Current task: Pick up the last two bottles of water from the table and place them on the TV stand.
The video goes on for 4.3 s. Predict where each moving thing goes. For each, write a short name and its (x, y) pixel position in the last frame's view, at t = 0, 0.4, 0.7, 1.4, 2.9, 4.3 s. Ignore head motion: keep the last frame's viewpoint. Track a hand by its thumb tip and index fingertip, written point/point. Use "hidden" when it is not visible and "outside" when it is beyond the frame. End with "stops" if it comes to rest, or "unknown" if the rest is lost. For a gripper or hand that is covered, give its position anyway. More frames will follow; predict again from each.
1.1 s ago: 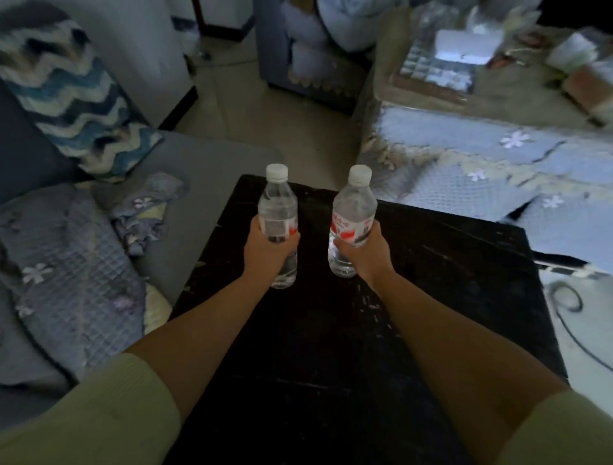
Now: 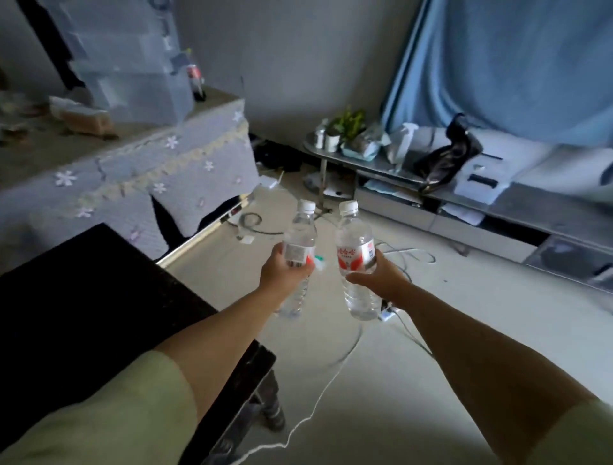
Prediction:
clear water bottle with red label: (298, 259) (400, 263) (475, 274) outside outside outside
clear water bottle with red label: (357, 261) (472, 290) (549, 324) outside outside outside
left hand: (313, 261)/(296, 250) (416, 269)/(400, 253) (492, 289)/(481, 268) outside outside outside
right hand: (345, 280)/(354, 259) (453, 300)/(468, 286) (522, 327)/(543, 320) outside outside outside

